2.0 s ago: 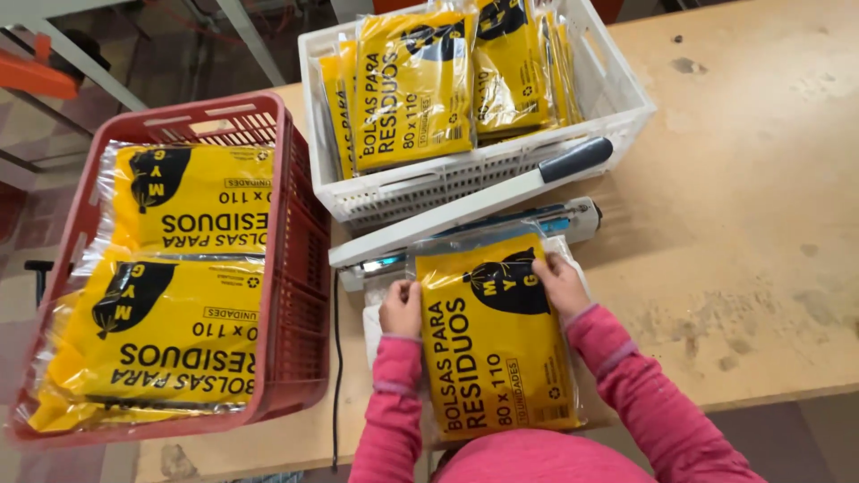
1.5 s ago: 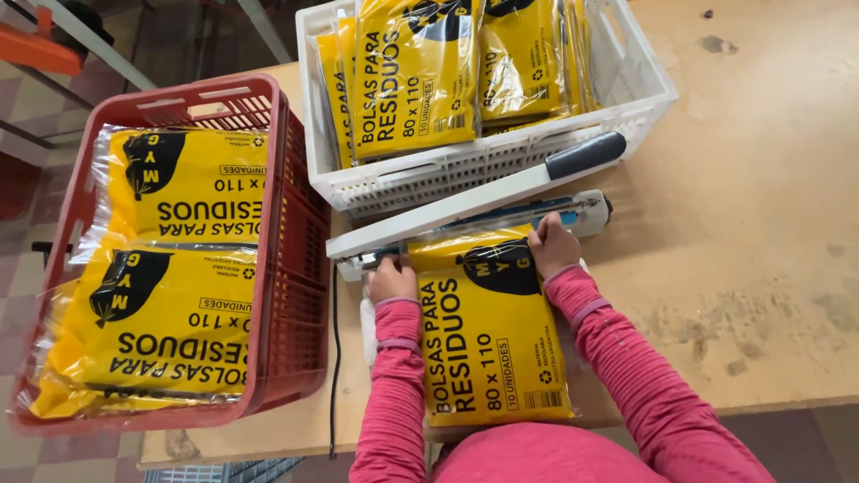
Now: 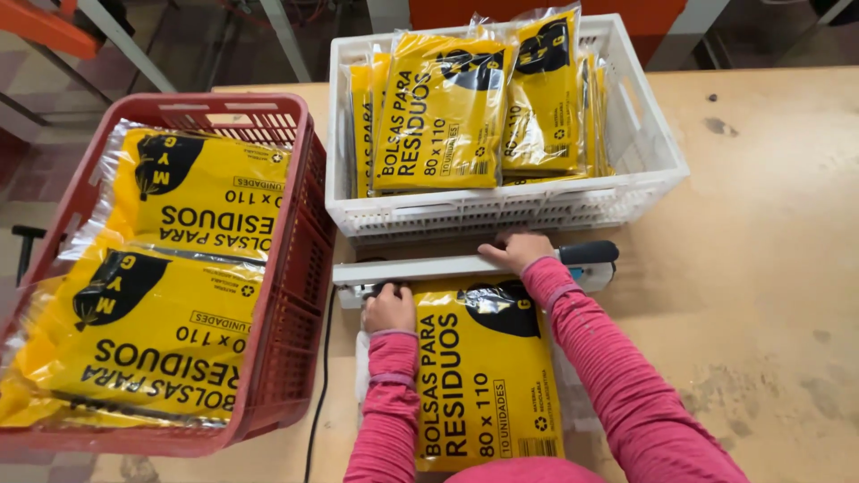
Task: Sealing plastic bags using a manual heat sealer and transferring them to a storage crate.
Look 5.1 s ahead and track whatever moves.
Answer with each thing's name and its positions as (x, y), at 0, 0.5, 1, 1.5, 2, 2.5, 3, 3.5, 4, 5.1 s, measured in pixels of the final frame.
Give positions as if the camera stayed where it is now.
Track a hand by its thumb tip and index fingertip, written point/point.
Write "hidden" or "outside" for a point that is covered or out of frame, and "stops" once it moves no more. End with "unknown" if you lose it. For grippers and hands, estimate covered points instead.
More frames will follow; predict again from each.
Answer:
yellow pack of garbage bags: (483, 372) (485, 367) (485, 369) (486, 365) (490, 360) (490, 361) (495, 358) (487, 84) (432, 119) (432, 119)
yellow pack of garbage bags: (145, 335) (145, 335) (145, 335) (145, 335) (145, 335) (145, 335) (145, 335) (145, 335) (179, 325) (445, 358)
heat sealer lever with dark handle: (476, 264) (475, 260) (476, 260) (479, 260) (489, 254) (496, 252) stops
left hand: (403, 288)/(397, 291) (437, 321)/(411, 322) (439, 322)/(413, 326) (444, 323)/(414, 324) (443, 325)/(415, 325) (437, 356)/(427, 361) (386, 318)/(387, 321) (221, 342)/(226, 348) (124, 348)/(59, 357) (382, 361)/(348, 350)
right hand: (482, 246)/(500, 252) (481, 251)/(499, 248) (480, 252)/(499, 249) (481, 250)/(500, 249) (499, 248)/(502, 246) (534, 370)/(545, 343) (550, 371)/(551, 346) (546, 74)/(550, 59) (538, 224)/(538, 204) (500, 352)/(506, 326)

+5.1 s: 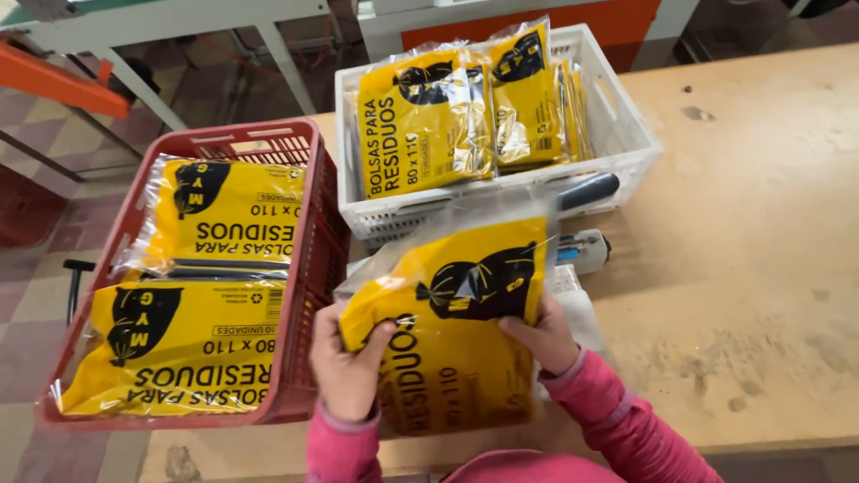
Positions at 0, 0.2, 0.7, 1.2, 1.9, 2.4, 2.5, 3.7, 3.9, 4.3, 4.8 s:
yellow pack of garbage bags: (450, 329) (484, 350) (493, 362) (493, 362) (495, 363) (493, 362) (494, 361) (490, 370) (490, 368) (488, 367) (490, 357)
heat sealer lever with dark handle: (570, 196) (570, 196) (570, 196) (570, 196) (570, 196) (492, 236) (486, 249) (476, 256) (475, 253) (477, 253) (484, 247)
left hand: (391, 324)/(361, 315) (430, 315)/(414, 306) (426, 288)/(421, 297) (411, 296)/(406, 296) (410, 298)/(411, 293) (410, 293)/(401, 295) (409, 292)/(401, 293) (442, 315)/(414, 320) stops
right hand: (500, 321)/(504, 297) (519, 333)/(530, 303) (528, 272)/(534, 272) (536, 269)/(539, 268) (538, 258)/(542, 256) (482, 218)/(502, 219) (484, 230)/(506, 237) (478, 248)/(499, 247) (477, 246)/(499, 246) (478, 244)/(496, 246) (484, 232)/(492, 229)

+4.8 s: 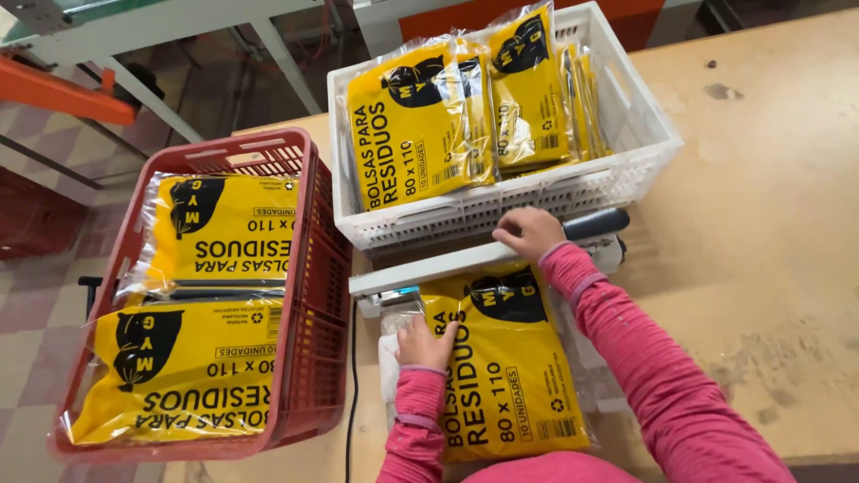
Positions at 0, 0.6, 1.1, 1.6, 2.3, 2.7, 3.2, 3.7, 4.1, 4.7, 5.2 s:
yellow pack of garbage bags: (503, 360) (499, 352) (529, 51) (521, 107) stops
yellow pack of garbage bags: (181, 373) (181, 373) (181, 373) (181, 373) (210, 378) (131, 384) (458, 375) (509, 375) (508, 372) (510, 366) (511, 365)
left hand: (456, 325)/(427, 327) (450, 367)/(435, 364) (341, 391)/(312, 379) (242, 300)/(236, 300) (173, 337)/(178, 333) (112, 358)/(142, 378) (387, 407)/(336, 394) (463, 322)/(452, 320) (425, 299)/(421, 300) (424, 305)/(419, 304) (424, 314)/(425, 296)
right hand: (492, 235)/(500, 231) (547, 364)/(550, 339) (584, 61)/(613, 39) (574, 238)/(573, 211) (573, 347)/(565, 333) (415, 441)/(407, 398) (549, 372)/(549, 343) (554, 308)/(562, 300) (550, 268)/(552, 270) (555, 260)/(554, 262) (545, 257)/(545, 258)

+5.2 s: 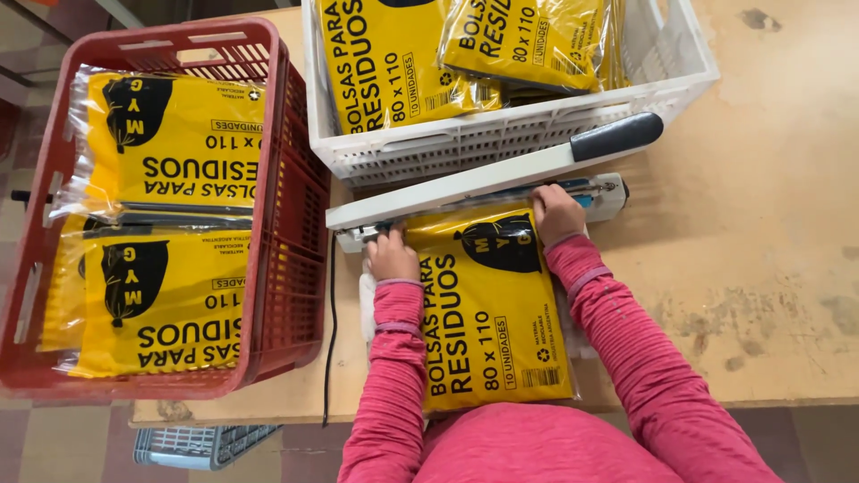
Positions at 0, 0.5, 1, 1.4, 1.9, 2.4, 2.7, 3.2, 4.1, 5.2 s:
yellow pack of garbage bags: (486, 303) (484, 304) (486, 303) (485, 314) (483, 308) (479, 305) (482, 307) (485, 309) (474, 322) (471, 341)
heat sealer lever with dark handle: (497, 173) (497, 173) (495, 178) (478, 203) (475, 203) (475, 204) (474, 203) (475, 199) (488, 182) (488, 182)
left hand: (399, 248)/(401, 229) (397, 249)/(400, 230) (398, 247)/(392, 236) (398, 239)/(393, 234) (429, 263)/(410, 266) (437, 268)/(413, 272) (445, 269)/(416, 272) (441, 272)/(418, 273) (384, 280)/(389, 284) (378, 262)/(384, 270)
right hand: (532, 194)/(532, 195) (537, 193)/(538, 191) (483, 151)/(501, 150) (482, 181)/(498, 181) (479, 189)/(497, 186) (481, 187)/(498, 188) (480, 184)/(497, 188) (477, 182)/(496, 182) (522, 310)/(527, 285) (554, 236)/(540, 246)

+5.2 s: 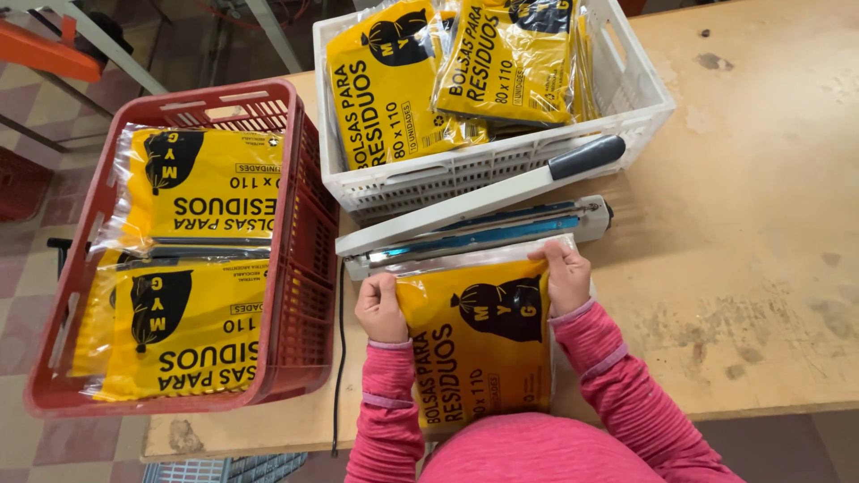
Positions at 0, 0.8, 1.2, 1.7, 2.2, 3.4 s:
yellow pack of garbage bags: (476, 342) (468, 334) (450, 167) (428, 93) (445, 80) (430, 88)
yellow pack of garbage bags: (185, 329) (185, 329) (185, 329) (214, 325) (222, 331) (366, 328)
left hand: (388, 272)/(394, 279) (380, 270)/(385, 276) (222, 299)/(207, 295) (185, 331)/(167, 340) (189, 279)/(189, 258) unknown
right hand: (548, 242)/(536, 253) (510, 322)/(520, 297) (494, 160)/(501, 138) (452, 160)/(442, 138) (429, 145)/(426, 137) (446, 311)/(446, 289)

